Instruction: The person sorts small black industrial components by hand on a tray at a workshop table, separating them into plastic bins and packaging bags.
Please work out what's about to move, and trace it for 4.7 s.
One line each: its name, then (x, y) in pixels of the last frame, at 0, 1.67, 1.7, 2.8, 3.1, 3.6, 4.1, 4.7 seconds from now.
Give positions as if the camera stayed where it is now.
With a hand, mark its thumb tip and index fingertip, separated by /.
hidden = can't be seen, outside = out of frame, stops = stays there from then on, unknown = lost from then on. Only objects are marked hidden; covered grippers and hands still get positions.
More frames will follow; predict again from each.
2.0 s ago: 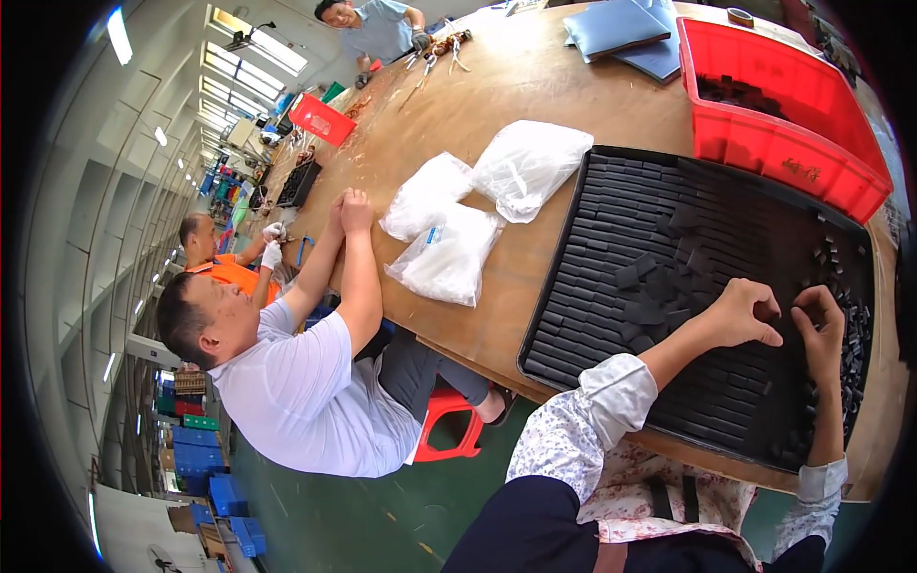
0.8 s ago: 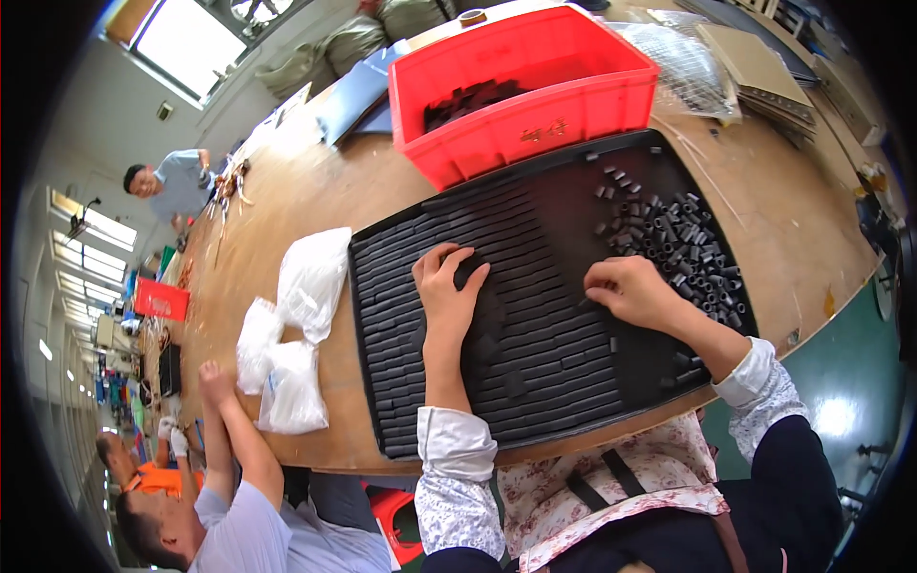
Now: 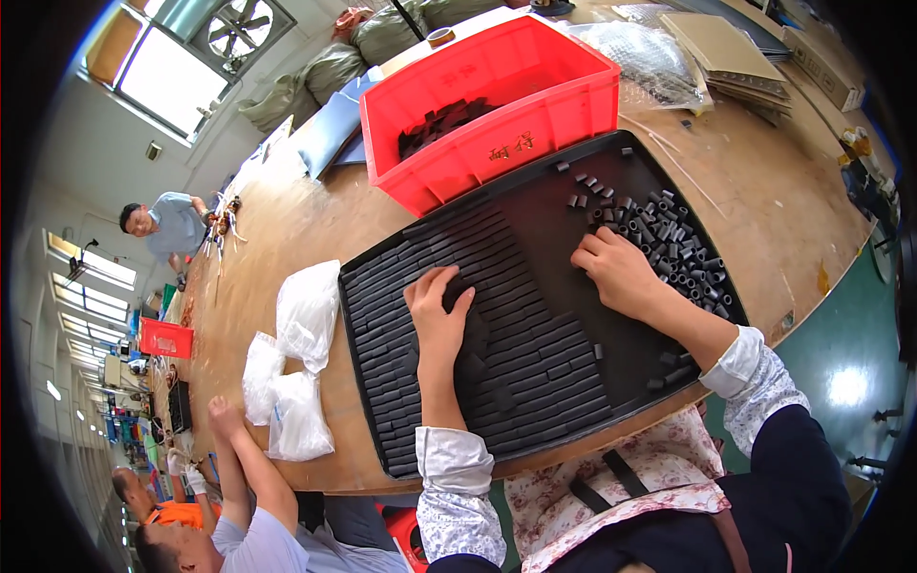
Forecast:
small dark cylindrical core: (580, 259) (577, 280) (574, 285) hidden hidden hidden hidden hidden
black rubber sleeve: (456, 291) (565, 302) (569, 301) (570, 280) (571, 284) (575, 286) hidden hidden
left hand: (468, 289)/(459, 270) (586, 318)/(570, 307) (588, 318)/(572, 309) (555, 286)/(547, 279) (473, 274)/(446, 255) (480, 282)/(477, 264) (493, 281)/(481, 262) (501, 277)/(500, 273)
right hand: (591, 275)/(583, 264) (577, 280)/(584, 271) (576, 284)/(583, 274) (585, 281)/(586, 275) (576, 280)/(573, 273) (582, 288)/(579, 282) (591, 284)/(584, 269) (618, 280)/(610, 262)

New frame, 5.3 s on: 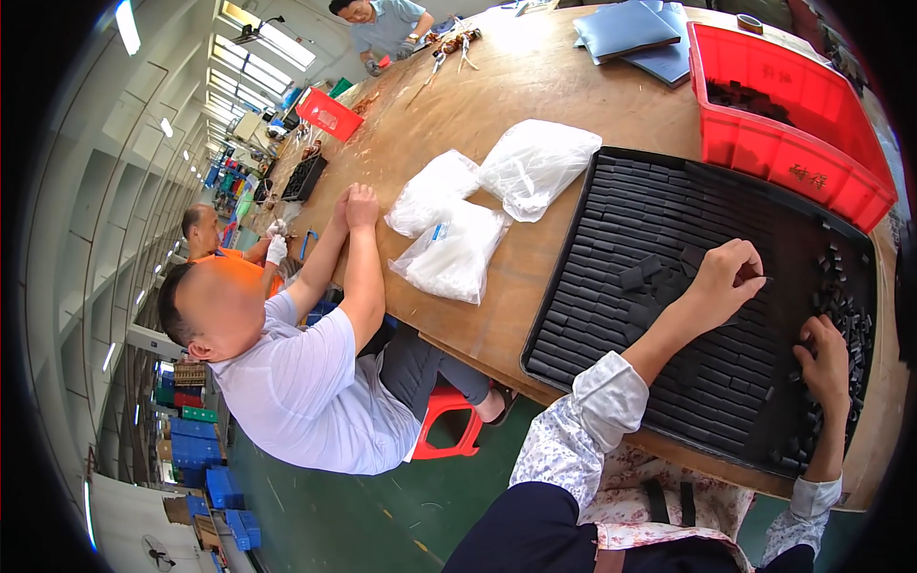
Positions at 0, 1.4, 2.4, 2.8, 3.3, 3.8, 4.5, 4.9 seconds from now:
black rubber sleeve: (754, 275) (744, 302) (774, 321) (777, 332) (783, 326) (790, 314) hidden hidden
left hand: (759, 281)/(755, 266) (753, 310)/(742, 310) (779, 338)/(773, 321) (772, 344)/(772, 331) (778, 332)/(777, 322) (753, 288)/(739, 278) (745, 320)/(743, 293) (747, 316)/(742, 295)
right hand: (802, 353)/(811, 340) (789, 324)/(796, 321) (792, 327)/(785, 319) (791, 320)/(792, 317) (786, 338)/(792, 325) (789, 313)/(790, 309) (809, 320)/(816, 296) (810, 324)/(815, 290)

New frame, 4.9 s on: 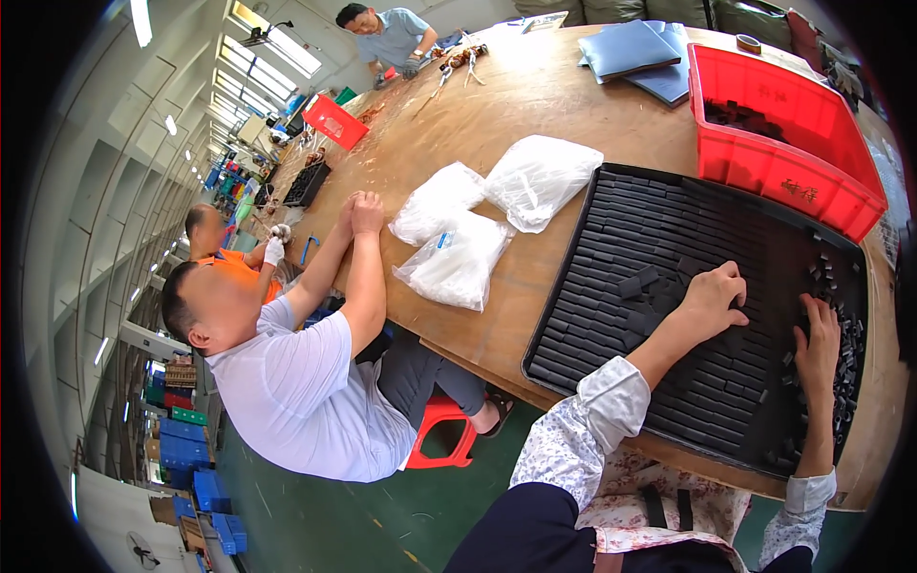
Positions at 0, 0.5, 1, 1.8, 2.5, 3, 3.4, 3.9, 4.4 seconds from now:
black rubber sleeve: hidden (740, 315) (743, 300) (758, 311) (769, 329) (782, 317) hidden hidden hidden
left hand: (741, 325)/(737, 305) (742, 339)/(739, 319) (752, 318)/(741, 302) (762, 326)/(763, 299) (766, 342)/(767, 328) (749, 349)/(747, 322) (747, 371)/(753, 338) (730, 339)/(734, 324) (724, 346)/(728, 328)
right hand: (803, 332)/(807, 298) (802, 334)/(803, 301) (803, 333)/(805, 319) (790, 322)/(796, 315) (775, 338)/(781, 329) (780, 317)/(782, 312) (779, 325)/(782, 305) (802, 330)/(805, 308) (806, 338)/(804, 313)

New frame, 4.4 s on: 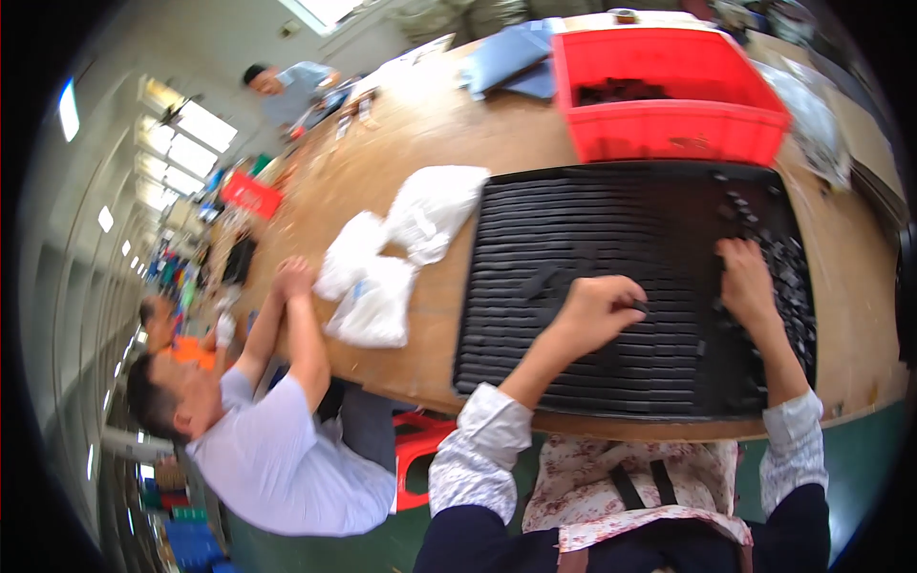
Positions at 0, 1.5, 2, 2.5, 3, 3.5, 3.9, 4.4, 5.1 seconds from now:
black rubber sleeve: (639, 307) (679, 242) hidden hidden hidden hidden hidden hidden hidden
black rubber sleeve: hidden hidden (628, 265) (642, 275) (651, 277) (688, 242) hidden hidden hidden
black rubber sleeve: hidden hidden hidden hidden hidden hidden (623, 250) (650, 260) (669, 269)
left hand: (640, 315)/(638, 297) (630, 268)/(624, 244) (634, 272)/(630, 264) (646, 286)/(645, 269) (649, 287)/(651, 275) (617, 254)/(620, 236) (629, 258)/(624, 249) (656, 264)/(646, 262) (676, 286)/(670, 267)
right hand: (734, 276)/(723, 252) (678, 253)/(683, 250) (704, 235)/(703, 211) (693, 248)/(690, 239) (658, 267)/(658, 266) (686, 244)/(687, 237) (705, 234)/(703, 209) (725, 253)/(722, 240) (673, 276)/(674, 261)

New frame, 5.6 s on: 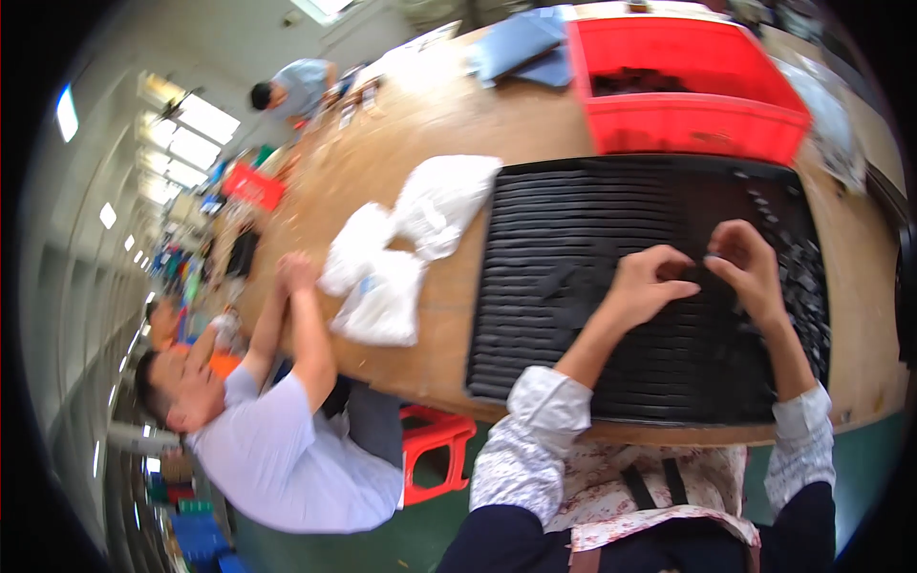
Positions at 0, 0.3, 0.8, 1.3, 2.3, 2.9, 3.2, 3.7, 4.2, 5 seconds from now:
black rubber sleeve: (688, 275) (676, 280) (681, 285) (696, 239) hidden hidden hidden hidden hidden hidden
small dark cylindrical core: (711, 255) (684, 275) hidden hidden hidden hidden hidden hidden hidden hidden
black rubber sleeve: hidden hidden hidden hidden (661, 282) (678, 285) (679, 286) (695, 230) hidden hidden
black rubber sleeve: hidden hidden hidden hidden hidden hidden hidden hidden (644, 256) (677, 282)
left hand: (690, 289)/(686, 266) (675, 298)/(674, 286) (678, 289)/(678, 276) (650, 286)/(650, 261) (666, 292)/(663, 277) (678, 298)/(675, 282) (676, 294)/(675, 280) (641, 282)/(637, 259) (650, 258)/(640, 263) (680, 293)/(677, 279)
right hand: (711, 264)/(718, 241) (689, 276)/(692, 269) (694, 286)/(693, 277) (698, 241)/(695, 238) (719, 301)/(710, 282) (692, 280)/(698, 269) (691, 287)/(689, 267) (697, 233)/(694, 225) (732, 264)/(730, 247) (689, 292)/(689, 278)

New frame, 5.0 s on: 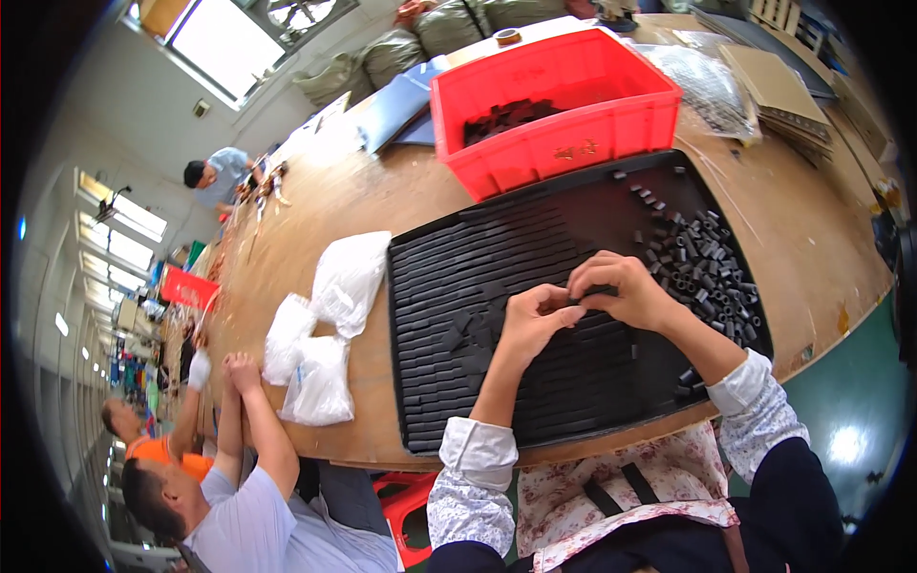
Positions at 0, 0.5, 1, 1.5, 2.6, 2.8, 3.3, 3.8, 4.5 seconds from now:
black rubber sleeve: (575, 301) (601, 229) hidden hidden hidden hidden hidden hidden hidden
black rubber sleeve: hidden hidden (518, 277) (576, 290) (597, 267) (587, 272) (588, 279) (586, 279) hidden
left hand: (581, 309)/(577, 297) (508, 284)/(495, 274) (528, 277)/(520, 275) (587, 302)/(583, 287) (592, 300)/(587, 287) (585, 293)/(571, 262) (586, 293)/(581, 269) (580, 293)/(582, 280) (548, 323)/(538, 296)
right hand: (588, 307)/(583, 294) (597, 231)/(597, 222) (634, 232)/(631, 215) (604, 265)/(602, 253) (600, 269)/(594, 254) (601, 281)/(585, 258) (602, 286)/(589, 270) (600, 286)/(592, 273) (598, 292)/(592, 280)

